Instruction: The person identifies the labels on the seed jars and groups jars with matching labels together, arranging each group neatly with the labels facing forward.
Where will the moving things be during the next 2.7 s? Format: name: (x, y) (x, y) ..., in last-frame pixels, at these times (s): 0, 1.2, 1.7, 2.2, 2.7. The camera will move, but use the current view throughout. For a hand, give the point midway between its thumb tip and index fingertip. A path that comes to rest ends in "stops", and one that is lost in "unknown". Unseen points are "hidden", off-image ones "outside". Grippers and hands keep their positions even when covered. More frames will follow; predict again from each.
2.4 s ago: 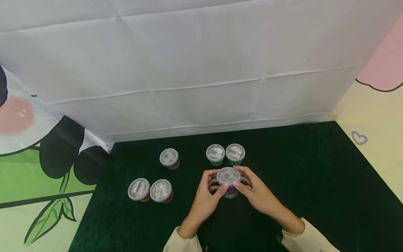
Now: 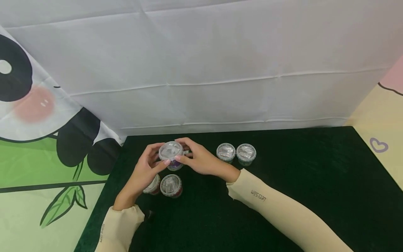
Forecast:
purple-labeled seed jar with clear lid: (172, 155) (157, 151) (160, 152) stops
left hand: (161, 152) (149, 148) (151, 150) stops
right hand: (171, 149) (155, 148) (158, 149) stops

